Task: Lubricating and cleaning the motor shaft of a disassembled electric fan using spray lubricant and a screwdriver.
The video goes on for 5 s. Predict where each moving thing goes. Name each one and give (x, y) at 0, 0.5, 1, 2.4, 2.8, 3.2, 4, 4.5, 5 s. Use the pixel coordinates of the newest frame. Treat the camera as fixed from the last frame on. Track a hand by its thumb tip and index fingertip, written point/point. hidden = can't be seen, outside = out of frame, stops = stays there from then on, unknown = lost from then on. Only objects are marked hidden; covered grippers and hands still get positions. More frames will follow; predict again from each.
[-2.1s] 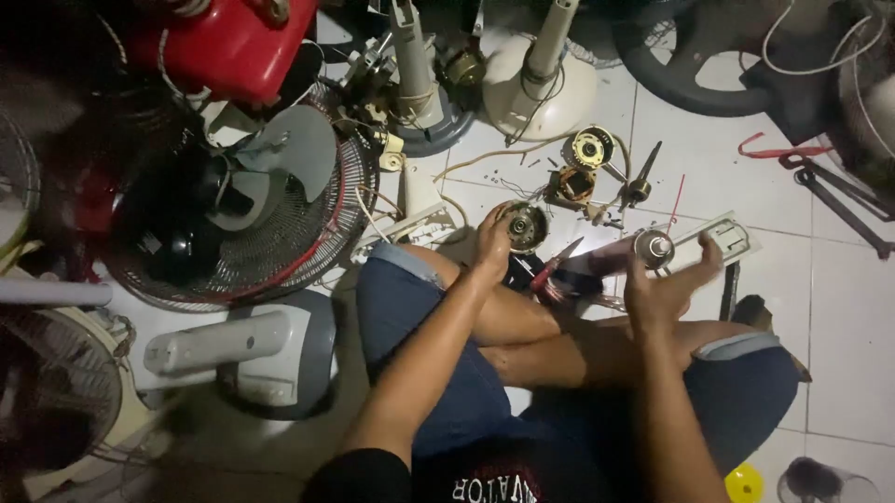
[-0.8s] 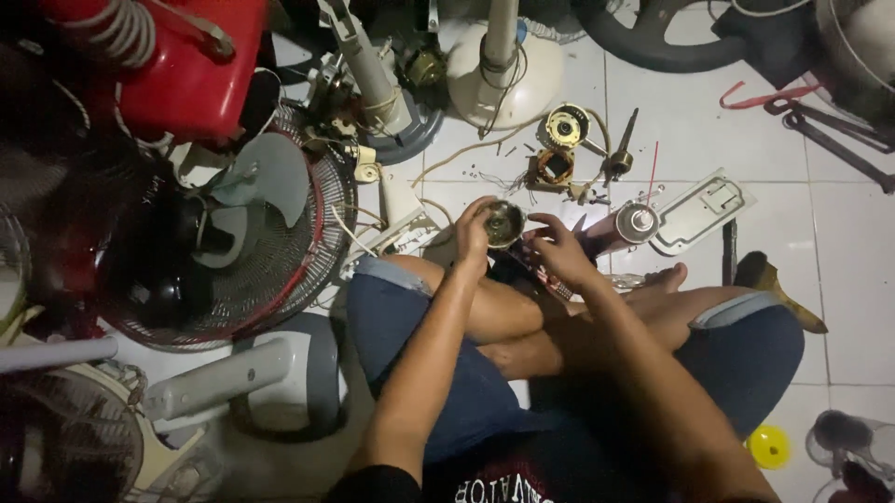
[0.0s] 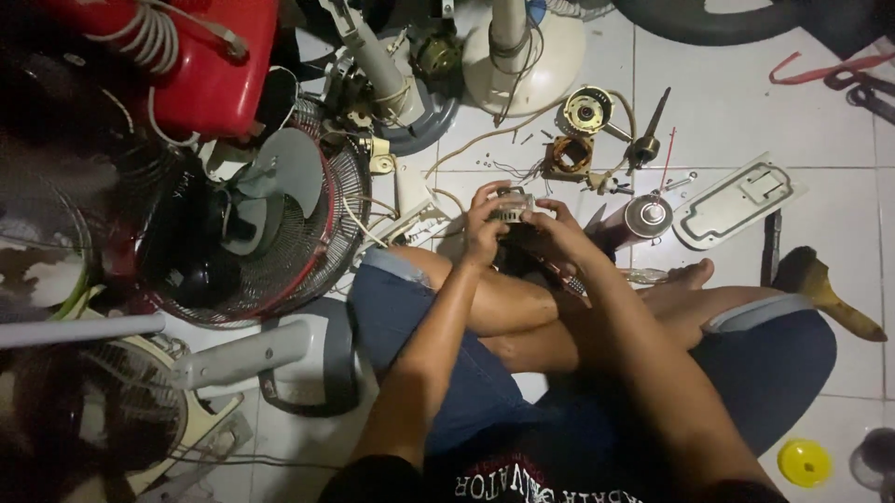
round metal motor end cover: (512, 208) (510, 208) (511, 203) (524, 190) (523, 199) (517, 201) (502, 196) (505, 184) (511, 184)
black cloth rag: (517, 256) (517, 256) (517, 256) (514, 208) (508, 215) (513, 225) (506, 229) (497, 208) (505, 202)
left hand: (513, 232)/(525, 201) (487, 202)/(482, 178) (472, 196)/(468, 173) (508, 221)/(507, 205) (503, 216)/(481, 179) (528, 231)/(487, 182) (466, 173)/(482, 180) (473, 171)/(487, 171) (493, 174)/(494, 171)
right hand: (525, 213)/(538, 202) (508, 231)/(526, 197) (516, 228)/(532, 193) (538, 198)/(528, 208) (537, 203)/(523, 211) (547, 192)/(528, 211) (534, 191)/(514, 202) (506, 223)/(514, 192) (489, 198)/(507, 183)

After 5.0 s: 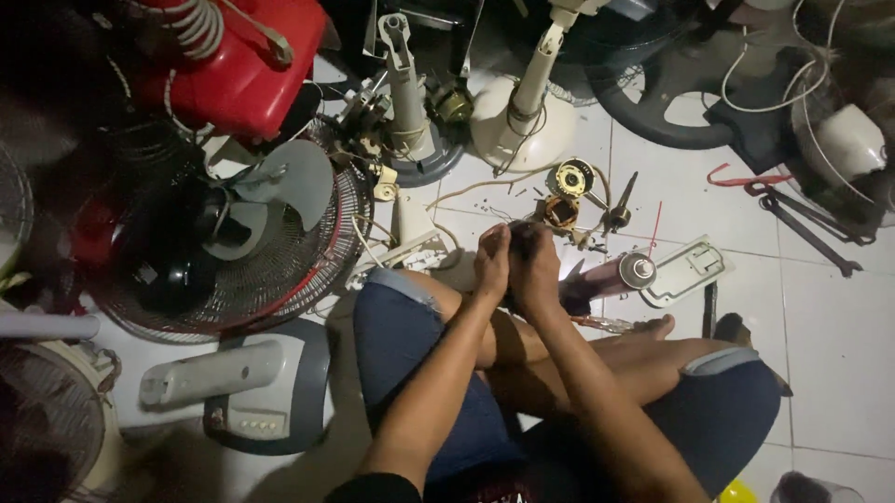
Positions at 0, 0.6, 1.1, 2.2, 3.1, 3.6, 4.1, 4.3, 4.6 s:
black cloth rag: (520, 250) (533, 245) (523, 242) (562, 262) (526, 254) (563, 249) (527, 257) (523, 260) (530, 257)
left hand: (506, 225)/(500, 223) (499, 221)/(503, 229) (505, 228)/(508, 237) (488, 215)/(497, 222) (505, 221)/(498, 224) (498, 218)/(489, 226) (505, 218)/(499, 224) (499, 218)/(501, 225) (508, 223)/(510, 229)
right hand: (506, 245)/(525, 233) (538, 257)/(548, 240) (524, 257)/(523, 242) (574, 275)/(592, 274) (523, 261)/(537, 248) (574, 258)/(595, 251) (525, 269)/(529, 257) (525, 281)/(521, 254) (523, 253)/(532, 238)

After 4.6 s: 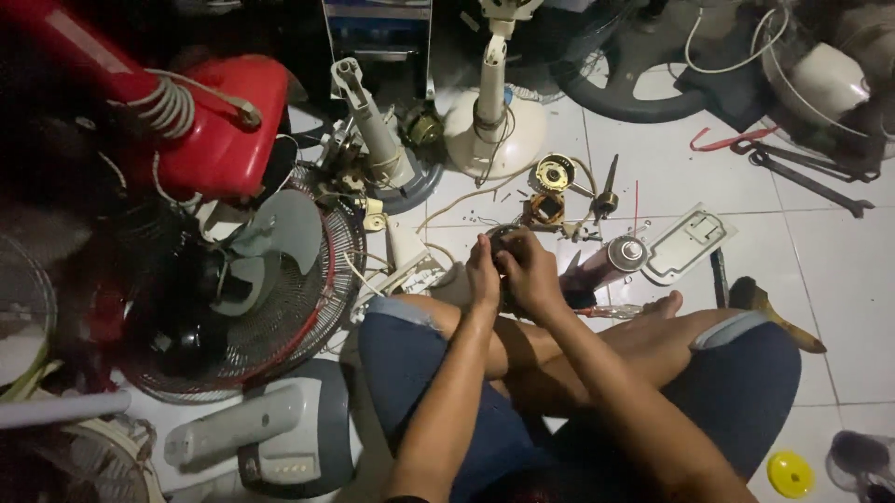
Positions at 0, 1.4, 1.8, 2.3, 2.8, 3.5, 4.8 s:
round metal motor end cover: (503, 243) (478, 244) (480, 245) (501, 246) (560, 253) (662, 255) (575, 250)
black cloth rag: (503, 261) (518, 292) (518, 292) (518, 292) (518, 292) (518, 292) (545, 298)
left hand: (483, 231)/(488, 235) (441, 235)/(450, 233) (442, 237)/(452, 234) (464, 233)/(479, 225) (534, 234)/(549, 222) (516, 223)/(519, 232) (503, 265)/(521, 263)
right hand: (501, 257)/(506, 241) (564, 306)/(560, 297) (550, 318)/(552, 296) (552, 302)/(558, 292) (572, 275)/(570, 264) (663, 278)/(660, 275) (597, 254)/(583, 268)

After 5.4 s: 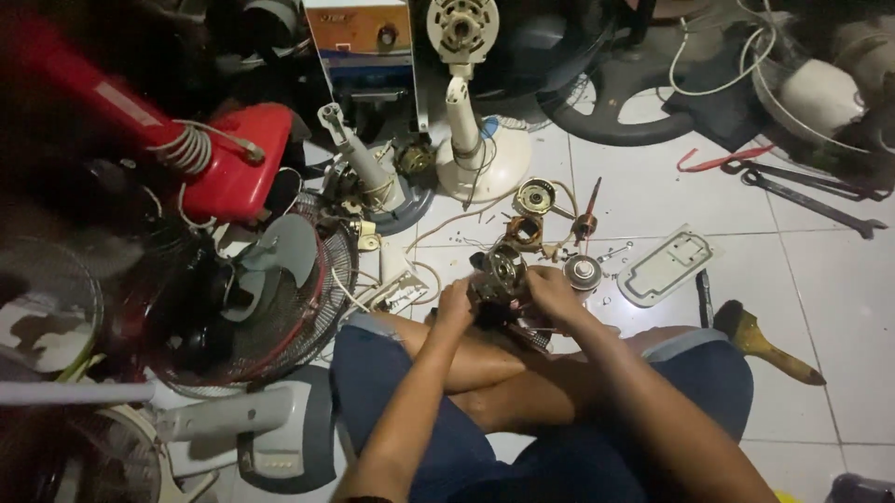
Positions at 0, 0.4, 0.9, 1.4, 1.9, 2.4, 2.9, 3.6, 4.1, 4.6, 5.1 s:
round metal motor end cover: (501, 272) (482, 280) (463, 280) (459, 281) (455, 282) (472, 285) (462, 282) (446, 279) stops
red spray lubricant can with straw: (578, 275) (578, 275) (567, 276) (571, 266) (621, 204) (631, 209) (618, 213) stops
orange and clear screwdriver: (565, 328) (565, 328) (565, 328) (565, 328) (565, 328) (565, 328) (565, 328) (565, 328) (555, 326) (545, 325) (541, 280)
left hand: (476, 292)/(479, 281) (451, 258)/(467, 258) (418, 268)/(456, 263) (419, 266)/(459, 262) (425, 270)/(457, 262) (488, 313)/(475, 274) (487, 297)/(448, 259) (471, 284)/(428, 262) (471, 289)/(429, 263) (474, 288)/(434, 261) (480, 294)/(442, 265)
right hand: (523, 279)/(514, 289) (507, 285)/(507, 284) (560, 260)/(588, 229) (561, 267)/(594, 246) (621, 200)/(662, 175) (622, 212)/(674, 182) (524, 283)/(529, 264) (517, 312)/(526, 309) (521, 335)/(529, 331) (558, 328)/(562, 325) (560, 288)/(558, 281)

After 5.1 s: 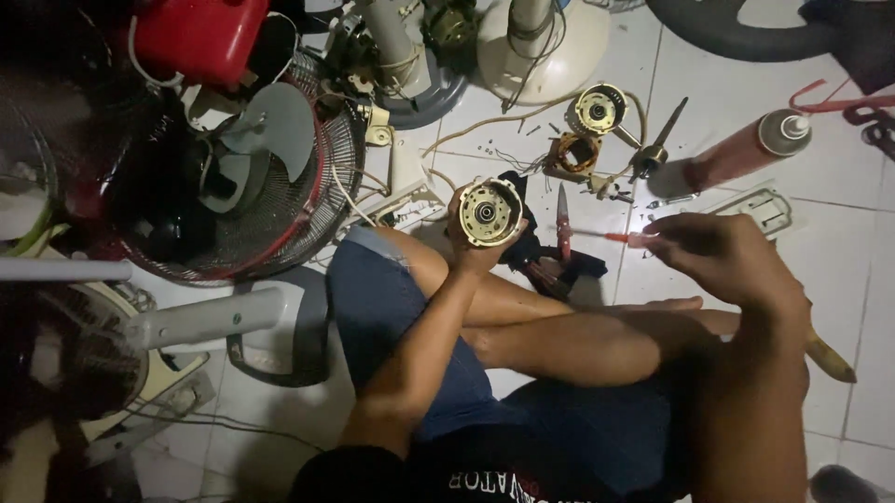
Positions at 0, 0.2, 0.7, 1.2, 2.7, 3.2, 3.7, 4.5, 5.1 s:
round metal motor end cover: (489, 212) (502, 221) (513, 231) (490, 215) (508, 254) (526, 295) (552, 353) (543, 343) (569, 384)
orange and clear screwdriver: (635, 240) (606, 234) (571, 245) (529, 258) (559, 336) (626, 330) (675, 332) (628, 401) (695, 370)
left hand: (533, 231)/(492, 189) (532, 238)/(495, 195) (533, 244)/(504, 208) (527, 230)/(489, 189) (508, 234)/(533, 194) (511, 257)/(530, 240) (551, 363)/(566, 298) (559, 333)/(544, 294) (577, 441)/(591, 335)
right hand: (653, 253)/(650, 240) (637, 254)/(629, 230) (599, 259)/(592, 242) (553, 297)/(537, 260) (555, 423)/(565, 411) (694, 415)/(686, 390) (766, 386)/(743, 366) outside (822, 452)/(795, 394)

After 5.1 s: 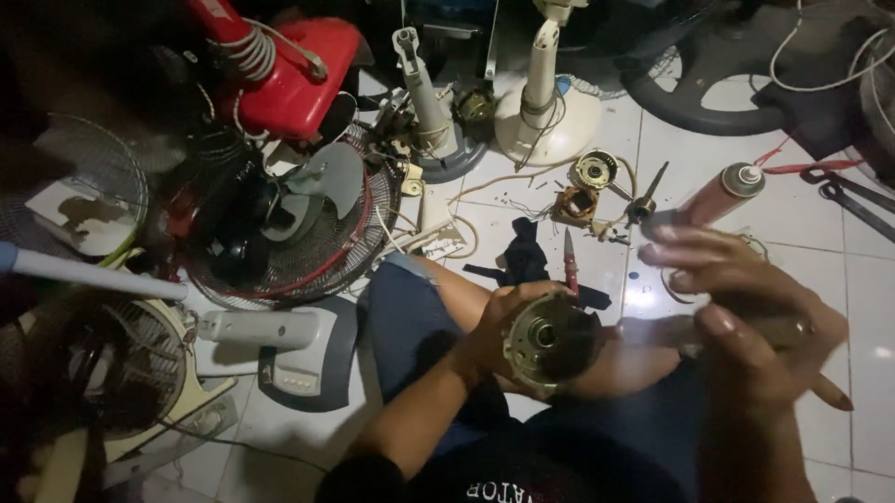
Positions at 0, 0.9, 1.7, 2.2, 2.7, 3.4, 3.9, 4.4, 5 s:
round metal motor end cover: (551, 341) (547, 307) (591, 340) (551, 315) (594, 341) (544, 343) (569, 327) (543, 332) (591, 353)
orange and clear screwdriver: (647, 333) (575, 364) (678, 346) (612, 365) (670, 361) (635, 372) (622, 374) (618, 381) hidden
left hand: (560, 394)/(564, 296) (572, 348)/(546, 260) (596, 371)/(603, 297) (566, 356)/(559, 269) (601, 366)/(610, 302) (561, 360)/(563, 300) (580, 362)/(592, 291) (562, 354)/(553, 286) (581, 359)/(597, 315)
right hand: (703, 324)/(684, 291) (583, 477)/(590, 482) (673, 380)/(665, 320) (673, 447)/(653, 422) (667, 383)/(693, 328) (725, 400)/(715, 336) (633, 405)/(628, 378) (676, 456)/(670, 437) (701, 315)/(712, 279)

